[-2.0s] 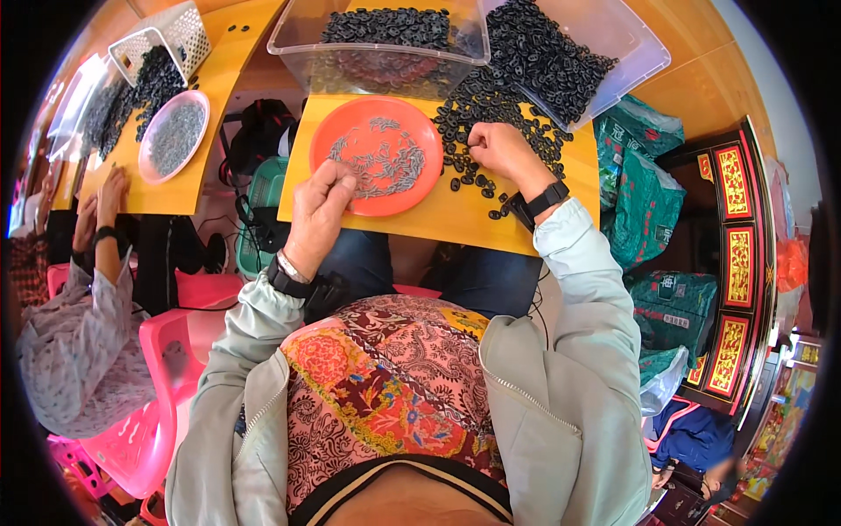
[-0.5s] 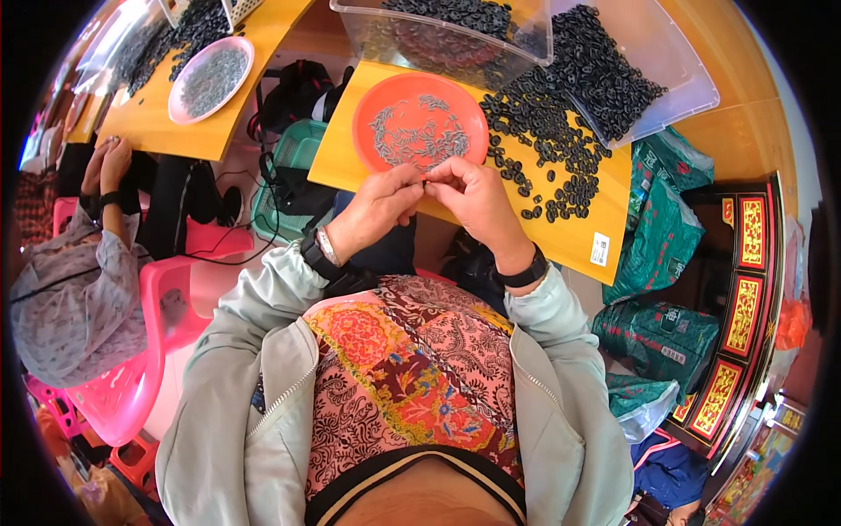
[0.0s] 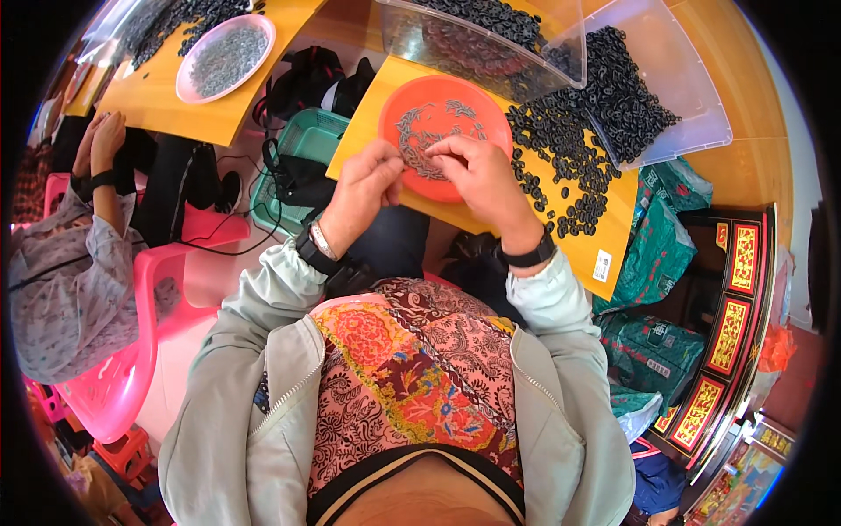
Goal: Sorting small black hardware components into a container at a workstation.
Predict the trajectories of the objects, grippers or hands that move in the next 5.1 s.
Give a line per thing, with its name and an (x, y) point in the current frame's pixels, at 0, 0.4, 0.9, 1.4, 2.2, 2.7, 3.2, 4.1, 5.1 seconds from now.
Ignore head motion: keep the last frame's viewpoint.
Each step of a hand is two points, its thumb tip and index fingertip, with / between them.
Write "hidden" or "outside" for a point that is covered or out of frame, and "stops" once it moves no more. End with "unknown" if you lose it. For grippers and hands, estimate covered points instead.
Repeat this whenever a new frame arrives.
small black plastic buckle ring: hidden (381, 148) (371, 149) (371, 155) (398, 157) (398, 164) (396, 164) (395, 166) hidden
left hand: (398, 165)/(402, 172) (376, 155)/(382, 160) (366, 154)/(370, 155) (361, 155)/(368, 155) (392, 159)/(394, 164) (390, 164)/(392, 169) (388, 164)/(392, 169) (387, 166)/(391, 171) (450, 170)/(450, 167)
right hand: (436, 164)/(430, 156) (466, 136)/(462, 127) (458, 164)/(455, 162) (455, 152)/(453, 149) (472, 152)/(467, 145) (463, 156)/(461, 151) (462, 155)/(458, 150) (465, 150)/(460, 143) (465, 165)/(468, 155)

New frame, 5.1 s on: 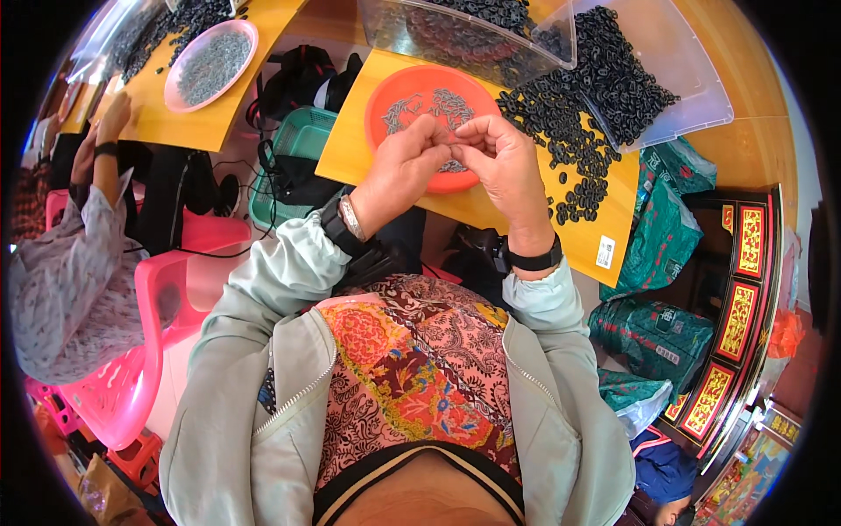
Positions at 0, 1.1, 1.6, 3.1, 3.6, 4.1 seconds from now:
left hand: (442, 152)/(442, 149) (428, 154)/(422, 154) (418, 147)/(413, 151) (414, 118)/(423, 131) (420, 118)/(448, 121) (421, 117)/(454, 119)
right hand: (457, 146)/(459, 137) (439, 153)/(435, 152) (429, 153)/(429, 150) (463, 136)/(460, 145) (449, 149)/(450, 148) (437, 153)/(442, 148)

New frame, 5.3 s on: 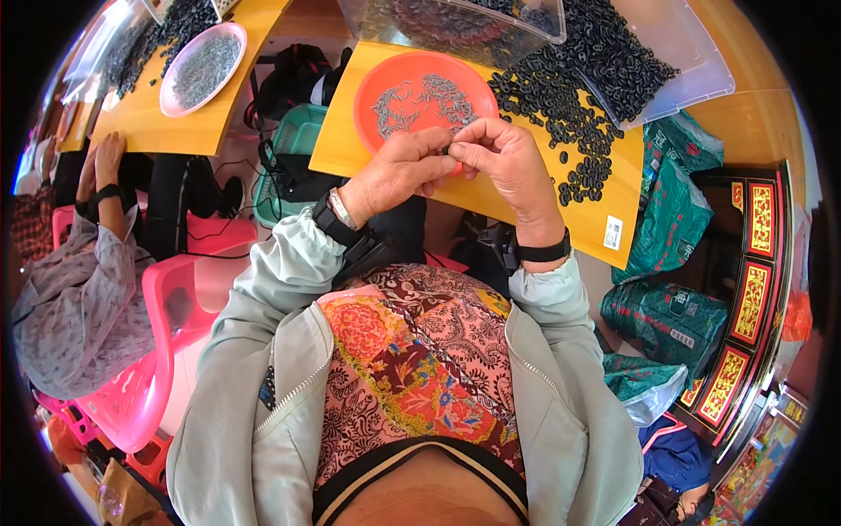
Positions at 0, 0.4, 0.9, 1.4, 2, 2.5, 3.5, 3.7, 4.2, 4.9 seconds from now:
small black plastic buckle ring: (447, 150) (444, 142) (439, 139) (440, 143) (439, 143) (430, 142) (422, 146) (427, 147) (448, 156) (446, 152)
black oval plastic piece: hidden hidden hidden hidden hidden hidden (520, 137) (539, 137) (485, 138) (462, 141)
left hand: (454, 162)/(453, 167) (441, 147)/(446, 160) (433, 142)/(438, 155) (434, 147)/(437, 157) (434, 148)/(435, 159) (428, 149)/(432, 163) (415, 147)/(424, 161) (421, 150)/(429, 163) (440, 155)/(444, 169) unknown
right hand: (456, 149)/(455, 145) (469, 137)/(461, 130) (468, 136)/(462, 132) (458, 135)/(453, 128) (455, 137)/(454, 133) (449, 140)/(444, 135) (525, 142)/(530, 139) (537, 139)/(540, 134) (498, 138)/(492, 129) (475, 143)/(470, 133)

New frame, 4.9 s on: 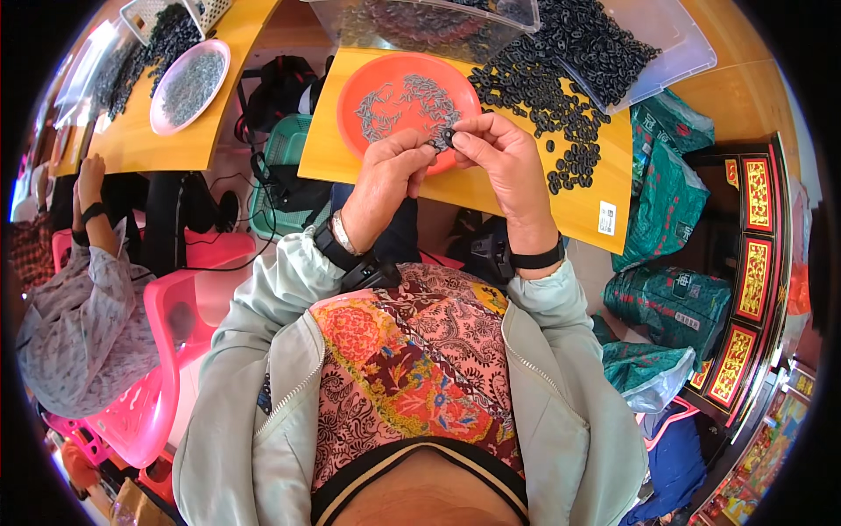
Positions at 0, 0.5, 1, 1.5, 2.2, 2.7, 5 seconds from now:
black oval plastic piece: (448, 135) (436, 139) (439, 140) (440, 142) (437, 141) (438, 141) (441, 154)
right hand: (461, 137)/(456, 128) (444, 145)/(443, 135) (439, 156)/(440, 133) (450, 150)/(444, 137) (449, 147)/(445, 135) (447, 149)/(445, 137) (442, 173)/(442, 142)

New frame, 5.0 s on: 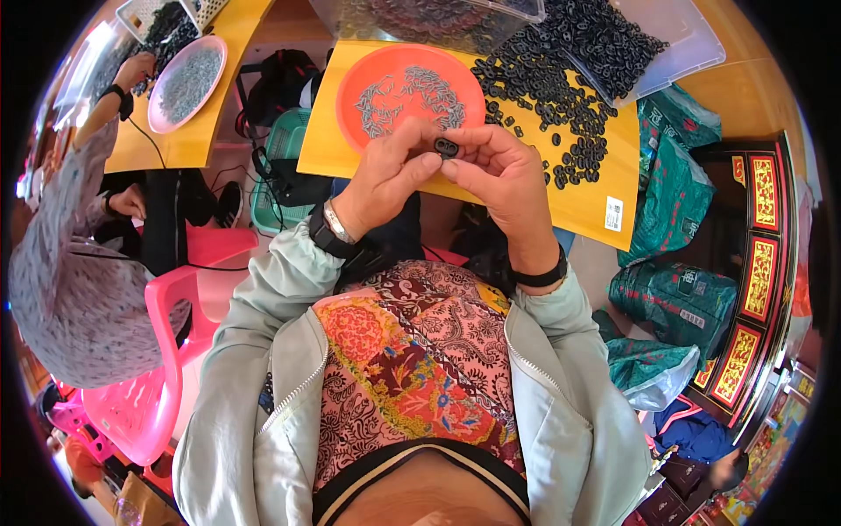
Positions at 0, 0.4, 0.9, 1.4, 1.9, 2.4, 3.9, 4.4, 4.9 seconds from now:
small black plastic buckle ring: (443, 147) (442, 160) (441, 163) (435, 163) hidden hidden hidden hidden hidden
black oval plastic piece: (447, 147) (446, 160) (445, 163) (440, 163) hidden hidden hidden hidden hidden
left hand: (435, 154)/(436, 144) (435, 173)/(435, 153) (438, 174)/(434, 153) (431, 172)/(432, 157) (420, 204)/(444, 180) (493, 500)/(561, 490) (385, 161)/(391, 171) stops
right hand: (448, 167)/(448, 135) (447, 181)/(445, 147) (447, 182)/(445, 151) (447, 174)/(442, 148) (546, 25)/(544, 14) (517, 127)/(522, 124) (426, 94)/(420, 89) (423, 93)/(423, 94) (436, 96)/(437, 93)

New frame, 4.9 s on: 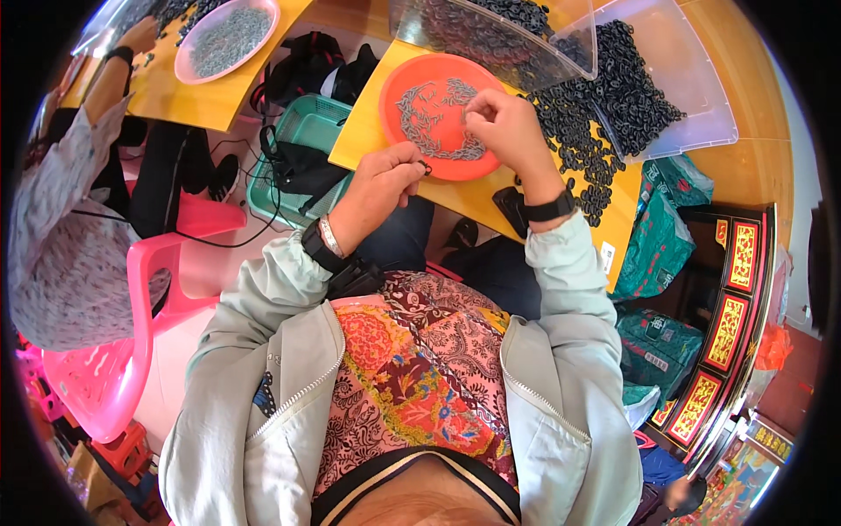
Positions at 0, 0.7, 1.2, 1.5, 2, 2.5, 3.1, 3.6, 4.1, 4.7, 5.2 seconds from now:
small black plastic buckle ring: (424, 167) (463, 169) (462, 176) (463, 178) (463, 181) (464, 185) (462, 183) (453, 175) stops
small metal pin: (464, 117) (474, 162) (466, 171) hidden hidden hidden hidden hidden hidden hidden hidden
left hand: (420, 167)/(419, 181) (455, 170)/(456, 178) (456, 180)/(456, 178) stops
right hand: (473, 119)/(473, 116) (483, 164)/(479, 162) (472, 171)/(471, 169) (477, 172)/(475, 171) (476, 177)/(474, 176) (474, 183)/(474, 182) (472, 182)/(472, 182) (463, 176)/(461, 174) (539, 167)/(535, 161) (532, 190)/(538, 180) (555, 178)/(555, 166)

